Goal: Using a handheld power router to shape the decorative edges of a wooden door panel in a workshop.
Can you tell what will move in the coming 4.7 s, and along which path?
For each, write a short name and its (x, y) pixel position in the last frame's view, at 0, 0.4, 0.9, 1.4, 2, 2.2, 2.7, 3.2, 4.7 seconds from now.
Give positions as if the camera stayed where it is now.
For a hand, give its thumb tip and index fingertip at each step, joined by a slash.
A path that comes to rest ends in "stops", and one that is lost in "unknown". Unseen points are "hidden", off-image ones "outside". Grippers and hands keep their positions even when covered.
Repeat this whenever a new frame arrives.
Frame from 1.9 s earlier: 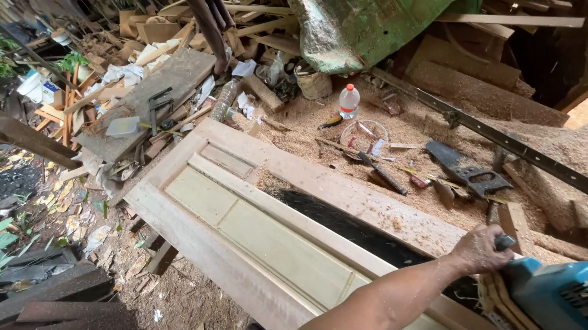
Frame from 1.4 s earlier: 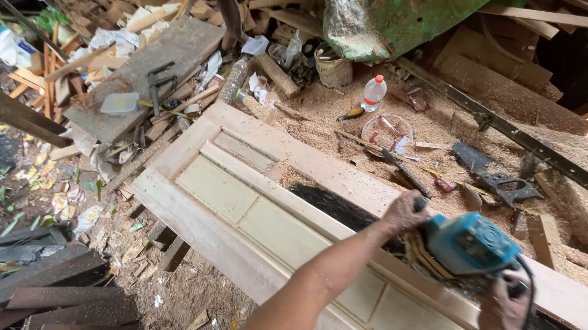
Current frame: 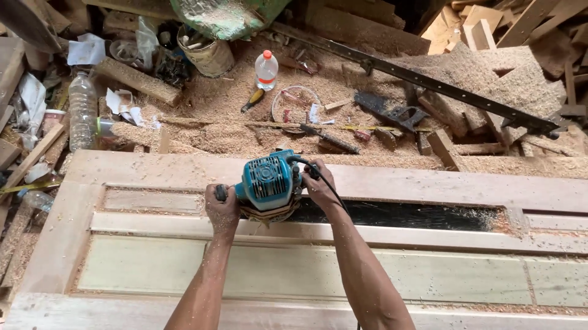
blue handheld power router: (268, 187) (312, 189) (369, 193) (428, 196) (485, 201) (499, 201) (507, 199) (502, 195) (504, 219)
left hand: (230, 189)/(226, 191) (273, 189)/(268, 190) (330, 189)/(324, 188) (388, 185)/(382, 184) (443, 184)/(436, 181) (456, 183)/(450, 180) (469, 180)/(462, 178) (463, 175)/(460, 172) (478, 191)/(468, 187)
right hand: (304, 174)/(306, 169) (348, 179)/(349, 174) (405, 186)/(405, 181) (461, 196)/(460, 188) (517, 204)/(520, 200) (534, 206)/(536, 200) (540, 205)/(549, 196) (549, 209)/(553, 205) (534, 231)/(538, 233)

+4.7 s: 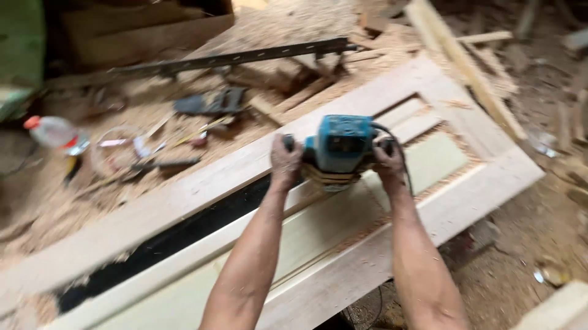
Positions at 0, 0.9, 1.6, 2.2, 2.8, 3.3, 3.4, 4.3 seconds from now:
blue handheld power router: (340, 152) (303, 174) (267, 195) (236, 211) (209, 223) (187, 234) (180, 238) (134, 259)
left hand: (296, 143)/(291, 143) (259, 169)/(253, 169) (223, 189)/(218, 188) (191, 208)/(187, 209) (162, 224)/(158, 225) (135, 240)/(132, 240) (131, 243)/(128, 244) (76, 276)/(75, 277)
right hand: (374, 146)/(379, 146) (336, 170)/(339, 167) (302, 189)/(305, 186) (273, 201)/(276, 199) (244, 214)/(246, 210) (230, 216)/(232, 212) (222, 221)/(224, 216) (178, 237)/(180, 232)

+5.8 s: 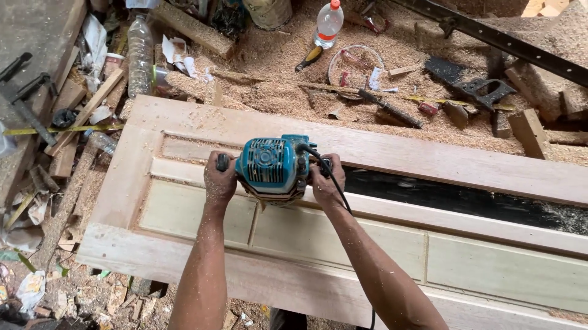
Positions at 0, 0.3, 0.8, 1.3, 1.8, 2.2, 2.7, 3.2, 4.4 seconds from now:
blue handheld power router: (272, 169) (266, 171) (267, 164) (265, 150) (257, 146) (282, 150) (351, 159) (448, 177) (582, 198)
left hand: (237, 160)/(233, 159) (231, 162)/(228, 162) (228, 157)/(226, 157) (225, 147)/(224, 147) (219, 145)/(213, 150) (240, 149)/(236, 157) (303, 159)/(302, 162) (398, 168)/(397, 165) (528, 179)/(527, 176)
right hand: (315, 164)/(320, 160) (311, 166)/(316, 163) (309, 157)/(315, 154) (308, 142)/(313, 138) (304, 136)/(311, 135) (331, 138)/(336, 133) (404, 153)/(407, 150) (498, 177)/(499, 170) outside

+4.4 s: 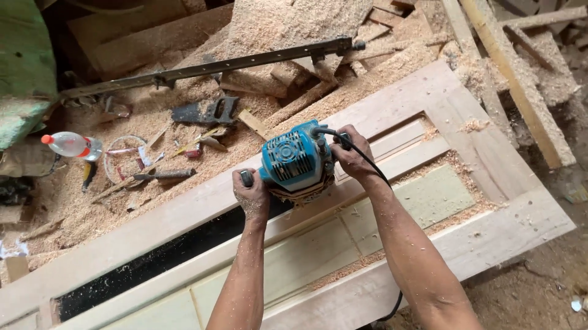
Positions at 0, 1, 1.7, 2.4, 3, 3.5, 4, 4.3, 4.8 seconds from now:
blue handheld power router: (296, 165) (321, 160) (328, 169) (368, 157) (435, 130) (457, 117) (443, 98) (421, 108) (347, 147)
left hand: (257, 174)/(253, 173) (279, 161)/(275, 162) (289, 173)/(287, 170) (328, 153)/(323, 153) (384, 119)/(378, 119) (402, 108)/(394, 107) (393, 91)/(386, 89) (374, 103)/(367, 98) (309, 136)/(303, 136)
right hand: (334, 146)/(336, 139) (362, 143)/(364, 136) (369, 157)/(371, 152) (412, 152)/(413, 147) (480, 128)/(483, 123) (500, 108)/(496, 120) (486, 94)/(489, 92) (463, 107)/(463, 103) (394, 143)/(397, 138)

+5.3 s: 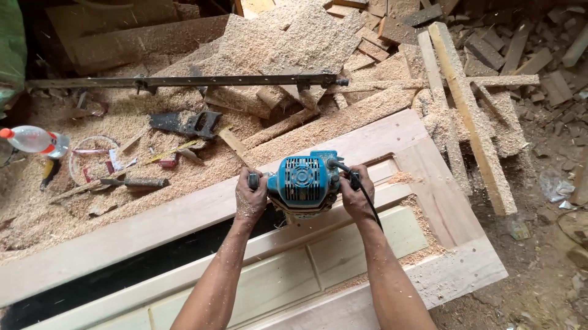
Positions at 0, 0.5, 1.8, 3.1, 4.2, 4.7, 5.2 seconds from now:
blue handheld power router: (304, 184) (359, 163) (411, 144) (409, 175) (322, 200) (312, 204) (302, 190)
left hand: (267, 178)/(262, 177) (315, 160)/(310, 160) (362, 136)/(355, 134) (361, 159)/(352, 154) (285, 188)/(278, 187) (273, 196)/(268, 194) (268, 182)/(261, 181)
right hand: (344, 179)/(348, 173) (399, 159)/(399, 152) (447, 139)/(443, 148) (442, 179)/(447, 182) (362, 196)/(365, 194) (353, 204)/(356, 201) (344, 188)/(348, 185)

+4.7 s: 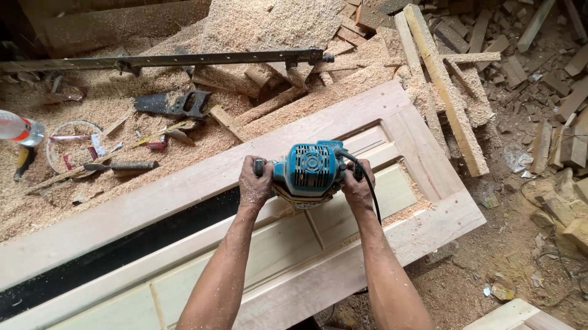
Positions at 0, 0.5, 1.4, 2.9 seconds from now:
blue handheld power router: (309, 172) (298, 159) (332, 141) (408, 133)
left hand: (271, 166)/(265, 165) (264, 152)/(258, 152) (295, 136)/(290, 137) (363, 122)/(356, 123)
right hand: (347, 169)/(349, 167) (338, 155)/(342, 151) (368, 133)/(370, 127) (443, 134)/(445, 123)

